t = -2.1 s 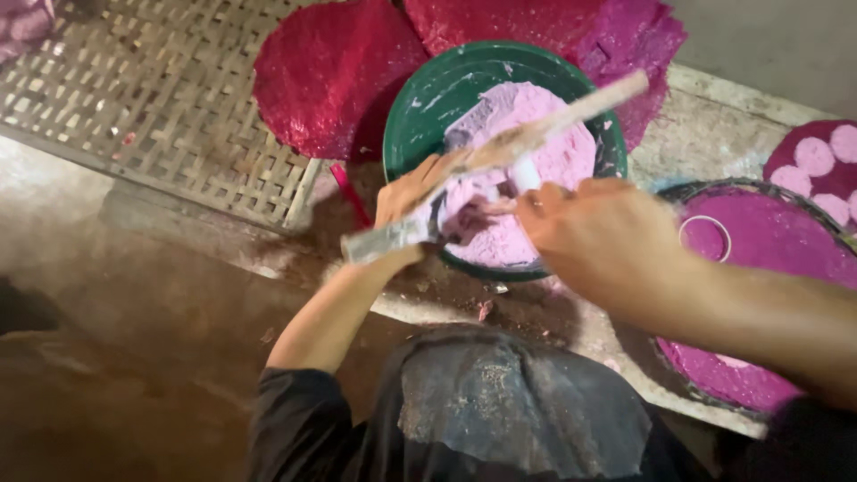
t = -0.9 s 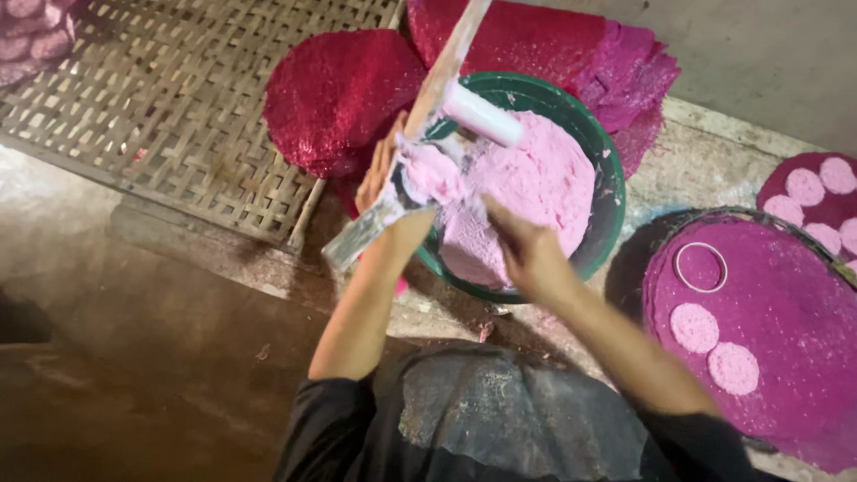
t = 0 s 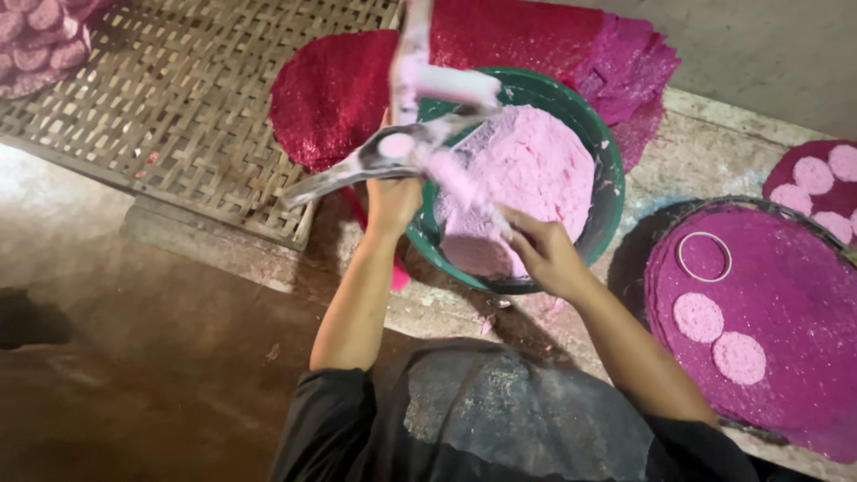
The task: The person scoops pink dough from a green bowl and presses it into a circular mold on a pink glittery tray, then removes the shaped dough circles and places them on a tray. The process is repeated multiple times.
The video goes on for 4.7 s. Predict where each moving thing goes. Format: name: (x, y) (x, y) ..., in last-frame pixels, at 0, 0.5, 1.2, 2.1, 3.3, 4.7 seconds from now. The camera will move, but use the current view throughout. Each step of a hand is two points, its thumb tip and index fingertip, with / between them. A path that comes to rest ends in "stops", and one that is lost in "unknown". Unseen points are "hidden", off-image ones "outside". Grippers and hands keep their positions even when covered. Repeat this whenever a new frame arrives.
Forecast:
metal lever dough press: (399, 137) (620, 247) (738, 385) outside (741, 325) (719, 301)
white ring mold: (704, 256) (704, 256) (704, 256) (651, 297) (667, 305) (667, 305)
left hand: (417, 161)/(389, 122) (548, 316)/(576, 287) (709, 408)/(728, 379) (618, 325)/(637, 306) (642, 223)/(662, 218) (637, 199)/(657, 208)
right hand: (516, 229)/(507, 201) (724, 241)/(687, 157) (802, 447)/(845, 367) (804, 470)/(802, 411) (798, 369)/(741, 389) (760, 343)/(739, 382)

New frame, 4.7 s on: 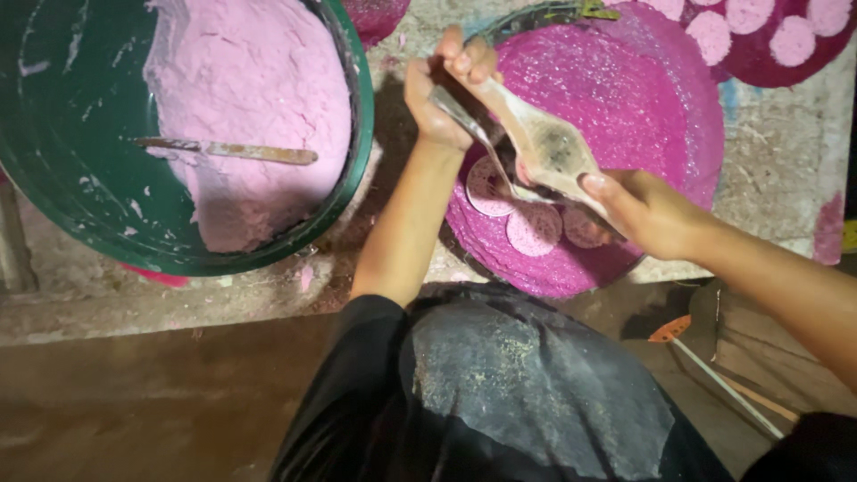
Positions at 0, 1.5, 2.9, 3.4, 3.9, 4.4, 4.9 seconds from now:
metal lever dough press: (538, 150) (720, 206) (503, 144) (494, 124) (512, 120) (493, 119) (683, 171)
white ring mold: (495, 186) (495, 186) (495, 186) (495, 186) (495, 186) (495, 186) (489, 165)
left hand: (417, 52)/(444, 56) (441, 116)/(431, 61) (380, 60)/(412, 85) (378, 29)/(407, 56) (400, 36)/(422, 59) (386, 36)/(423, 37) (476, 199)/(481, 107)
right hand: (586, 180)/(582, 220) (732, 286)/(694, 200) (549, 156)/(559, 187) (536, 144)/(543, 149) (551, 132)/(567, 155) (542, 142)/(546, 152) (689, 256)/(632, 216)

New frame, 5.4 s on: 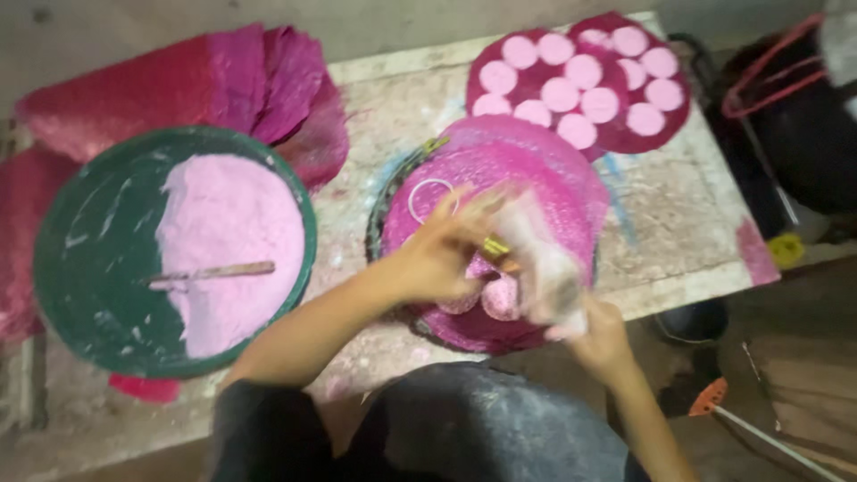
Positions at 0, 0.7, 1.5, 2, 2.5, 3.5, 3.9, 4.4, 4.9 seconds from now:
metal lever dough press: (542, 268) (373, 454) (119, 278) (122, 276) (108, 275) (163, 278) (125, 288) (163, 266) (72, 247)
wooden-handled knife: (214, 273) (214, 273) (209, 257) (230, 264) (253, 271) (108, 301) (103, 269) (128, 293) (206, 313)
left hand: (481, 294)/(501, 220) (326, 429)/(333, 422) (149, 276)/(112, 266) (148, 271)/(101, 260) (144, 269)/(99, 257) (184, 280)/(163, 256) (142, 281)/(110, 259) (174, 279)/(147, 252) (124, 243)/(37, 216)
right hand: (551, 328)/(562, 309) (416, 442)/(434, 415) (261, 249)/(253, 234) (241, 251)/(253, 250) (311, 246)/(296, 246) (223, 265)/(203, 256) (251, 235)/(243, 222) (227, 279)/(191, 264) (269, 289)/(234, 268)

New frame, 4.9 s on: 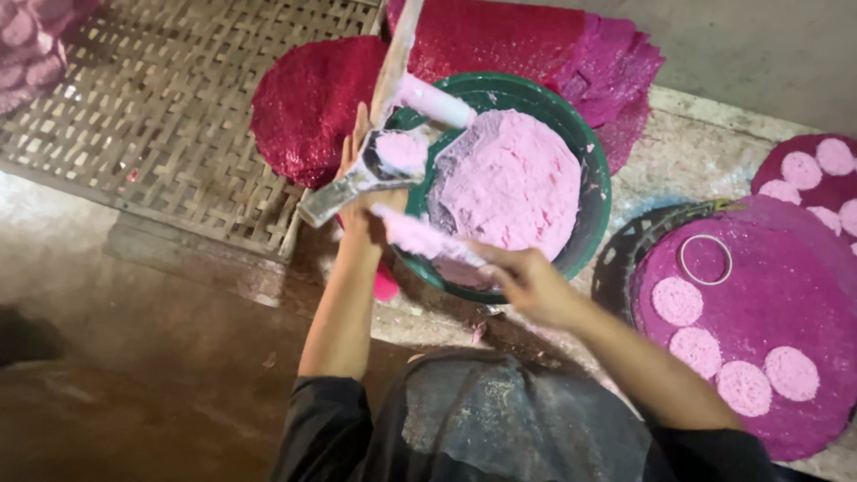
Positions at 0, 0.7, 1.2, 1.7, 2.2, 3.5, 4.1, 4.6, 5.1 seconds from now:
metal lever dough press: (391, 141) (378, 123) (592, 323) (657, 391) (697, 365) (853, 437) (829, 414) (728, 358) (720, 321)
wooden-handled knife: (455, 250) (490, 234) (474, 242) (458, 251) stops
white ring mold: (706, 260) (706, 260) (706, 260) (706, 260) (706, 260) (670, 328) (654, 324) stops
round tray lined with pink glittery mesh: (757, 321) (757, 321) (757, 321) (757, 321) (757, 321) (728, 327) (715, 325) (740, 316) (740, 316)
left hand: (424, 157)/(388, 104) (401, 170)/(399, 147) (548, 352)/(560, 334) (610, 407)/(632, 385) (642, 382)/(670, 339) (630, 353)/(661, 285) (604, 304)/(586, 259) (662, 247)/(697, 230) (635, 222)/(649, 222)
right hand: (500, 257)/(480, 223) (507, 234)/(498, 193) (786, 373)/(725, 297) (744, 457)/(751, 423) outside/(679, 395) outside/(772, 437) (760, 474)/(760, 432) (780, 430)/(706, 412) (782, 364)/(739, 384)

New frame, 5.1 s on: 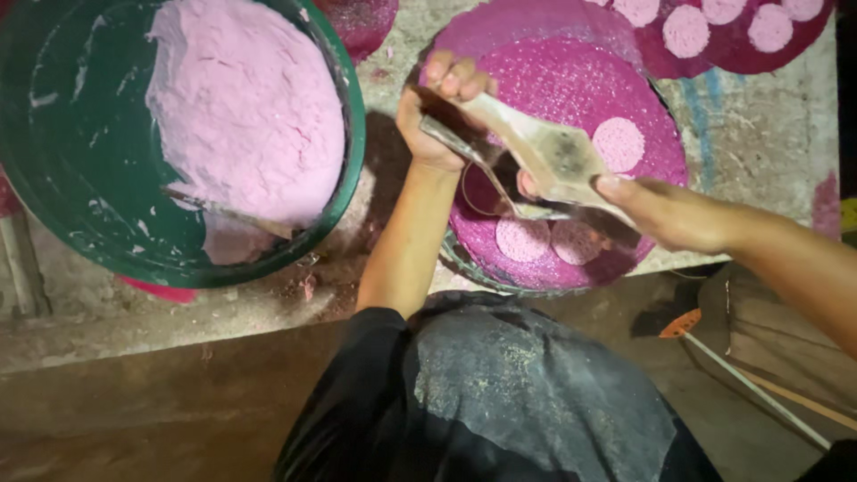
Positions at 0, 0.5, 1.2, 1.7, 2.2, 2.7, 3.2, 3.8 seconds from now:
metal lever dough press: (542, 163) (515, 168) (508, 160) (522, 143) (608, 140) (680, 187) (692, 206) (703, 222)
white ring mold: (489, 187) (489, 187) (489, 187) (489, 187) (487, 181) (483, 179) (480, 181) (535, 171)
left hand: (416, 89)/(432, 82) (388, 91)/(408, 94) (380, 67)/(411, 72) (405, 39)/(429, 50) (475, 200)/(484, 116) (476, 216)/(486, 135) (481, 210)/(497, 168) (521, 208)/(534, 117)
right hand: (607, 183)/(590, 207) (561, 185)/(571, 222) (554, 177)/(557, 216) (563, 162)/(563, 191) (644, 219)/(593, 177) (694, 257)/(650, 211) (704, 282)/(679, 205) (715, 295)/(667, 236)

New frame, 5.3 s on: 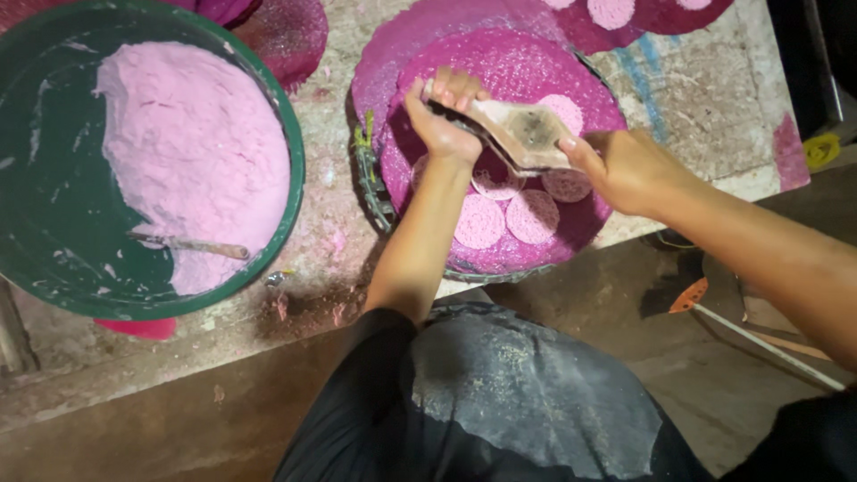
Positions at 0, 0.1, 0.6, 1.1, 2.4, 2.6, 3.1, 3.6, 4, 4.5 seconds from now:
metal lever dough press: (520, 134) (516, 129) (518, 133) (515, 115) (623, 138) (462, 249) (402, 381) (214, 311) (68, 225) (108, 215)
wooden-handled knife: (190, 244) (190, 244) (190, 244) (190, 244) (190, 244) (190, 244) (190, 244) (190, 244) (190, 223) (236, 160)
white ring mold: (497, 173) (497, 173) (497, 173) (497, 173) (448, 117) (443, 109) (443, 109) (443, 109) (443, 109) hidden
left hand: (414, 68)/(435, 90) (406, 56)/(429, 79) (412, 66)/(431, 88) (412, 40)/(438, 58) (479, 166)/(472, 70) (474, 277)/(498, 213) (389, 378)/(393, 359) (148, 351)/(169, 326) (133, 232)/(117, 221) (142, 204)/(66, 194)
right hand: (565, 144)/(583, 169) (560, 140)/(575, 161) (561, 137)/(576, 167) (562, 122)/(572, 147) (606, 208)/(597, 217) (534, 286)/(559, 244) (454, 391)/(458, 344) (334, 211)/(336, 184) (226, 191)/(189, 172) (295, 143)/(279, 145)

